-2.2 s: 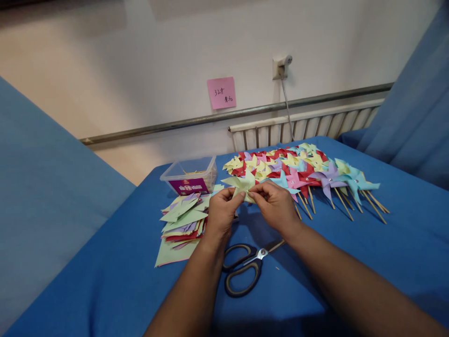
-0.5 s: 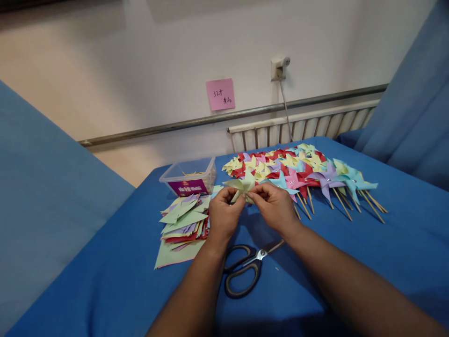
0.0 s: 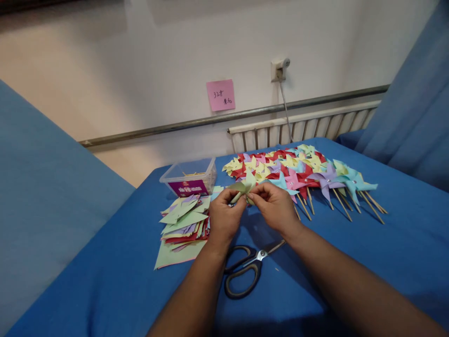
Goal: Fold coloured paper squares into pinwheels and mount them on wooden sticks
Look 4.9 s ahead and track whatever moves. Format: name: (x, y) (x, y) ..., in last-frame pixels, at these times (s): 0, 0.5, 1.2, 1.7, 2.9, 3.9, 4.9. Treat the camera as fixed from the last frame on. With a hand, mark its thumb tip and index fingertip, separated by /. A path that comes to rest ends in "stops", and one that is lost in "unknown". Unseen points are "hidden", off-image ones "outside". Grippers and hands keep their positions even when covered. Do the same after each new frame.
right hand: (249, 195)/(250, 196) (244, 195)/(248, 191) (250, 194)/(259, 176) (251, 194)/(249, 193) (251, 194)/(250, 194) (252, 195)/(250, 196) (246, 196)/(248, 182)

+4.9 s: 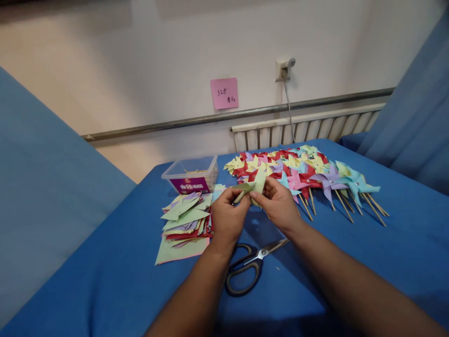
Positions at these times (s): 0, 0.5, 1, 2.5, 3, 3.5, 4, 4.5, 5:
light green paper pinwheel: (251, 187) (251, 189) (251, 189) (252, 189) (249, 189) (250, 188) (254, 185) (239, 186) (243, 190)
left hand: (250, 195)/(248, 195) (251, 195)/(248, 194) (250, 195)/(248, 193) (252, 194)/(249, 193) (250, 191)/(247, 194) (251, 193)/(248, 193) (256, 196)/(252, 188) (242, 189)/(240, 191) (246, 189)/(244, 191)
right hand: (249, 194)/(252, 180) (250, 194)/(250, 191) (250, 194)/(250, 190) (252, 192)/(251, 188) (250, 192)/(250, 187) (249, 191)/(250, 186) (258, 191)/(255, 191) (244, 204)/(238, 191) (251, 192)/(252, 186)

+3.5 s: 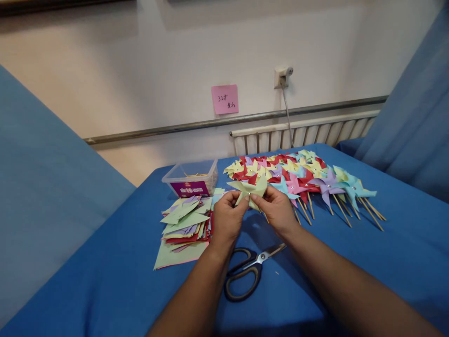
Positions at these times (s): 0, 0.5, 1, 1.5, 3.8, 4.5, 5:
light green paper pinwheel: (250, 192) (254, 189) (239, 190) (243, 194) (243, 214) (236, 193) (239, 193)
wooden stick: hidden hidden hidden hidden (192, 169) (247, 211) (248, 219)
left hand: (251, 196)/(248, 197) (256, 200)/(252, 192) (242, 193)/(240, 194) (246, 193)/(244, 195) (252, 205)/(251, 206) (239, 195)/(236, 194) (244, 196)/(239, 199)
right hand: (249, 195)/(250, 190) (258, 195)/(254, 195) (244, 208)/(238, 195) (251, 196)/(252, 190) (182, 163)/(188, 166) (241, 200)/(244, 205) (241, 204)/(244, 210)

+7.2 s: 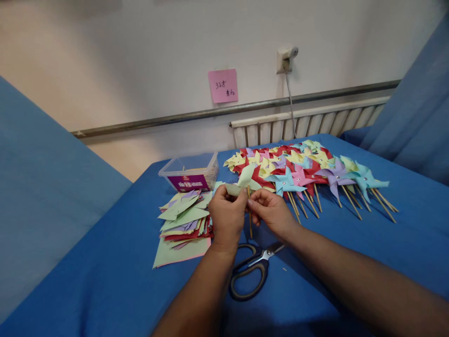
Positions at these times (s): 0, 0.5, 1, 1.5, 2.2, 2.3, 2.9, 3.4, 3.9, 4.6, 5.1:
left hand: (245, 190)/(241, 193) (246, 190)/(241, 195) (246, 191)/(241, 194) (246, 191)/(242, 193) (246, 190)/(242, 195) (246, 190)/(242, 196) (245, 191)/(242, 194) (246, 190)/(240, 189) (252, 192)/(245, 186) stops

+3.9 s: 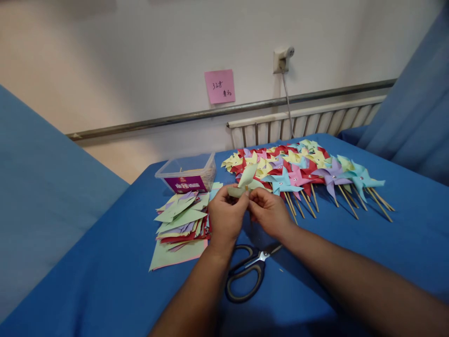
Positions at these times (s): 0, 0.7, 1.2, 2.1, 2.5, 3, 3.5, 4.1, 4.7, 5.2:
light green paper pinwheel: (245, 185) (245, 186) (246, 187) (246, 187) (242, 184) (253, 190) stops
left hand: (248, 193)/(241, 187) (249, 193)/(242, 191) (250, 194)/(241, 189) (250, 195)/(240, 190) (246, 190)/(234, 186) (259, 198)/(247, 194) stops
right hand: (244, 201)/(249, 206) (246, 202)/(246, 205) (247, 201)/(247, 207) (247, 201)/(246, 208) (243, 205)/(247, 214) (254, 192)/(259, 193) (253, 192)/(257, 195) (251, 192)/(254, 193) stops

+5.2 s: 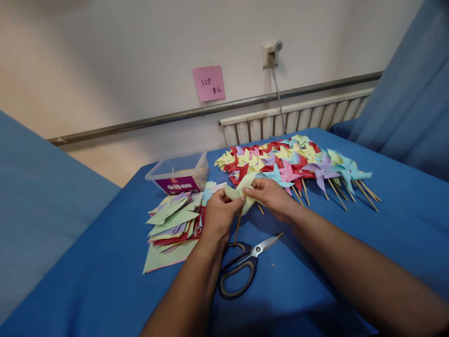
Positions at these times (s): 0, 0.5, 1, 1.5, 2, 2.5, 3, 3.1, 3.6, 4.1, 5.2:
light green paper pinwheel: (243, 191) (244, 193) (242, 193) (243, 193) (243, 193) (224, 184) (221, 183) (222, 183) (220, 183) (218, 183) (223, 181)
wooden stick: (239, 221) (234, 221) (234, 224) (235, 223) (239, 223) (231, 212) (234, 197) (234, 196) (234, 197) (232, 197) (236, 212)
left hand: (248, 198)/(240, 194) (248, 196)/(241, 190) (247, 196)/(240, 191) (246, 195)/(244, 188) (248, 198)/(245, 191) (228, 186)/(224, 184) (227, 184)/(220, 183) (227, 185)/(219, 182) (226, 184)/(216, 184) (224, 185)/(213, 184) (223, 183)/(219, 181)
right hand: (241, 191)/(244, 193) (243, 190)/(244, 194) (241, 195)/(243, 194) (242, 192)/(243, 192) (241, 194)/(241, 192) (234, 202)/(237, 206) (233, 203)/(243, 208) (233, 203)/(244, 205) (233, 205)/(244, 208) (232, 205)/(242, 208) (228, 207)/(232, 211)

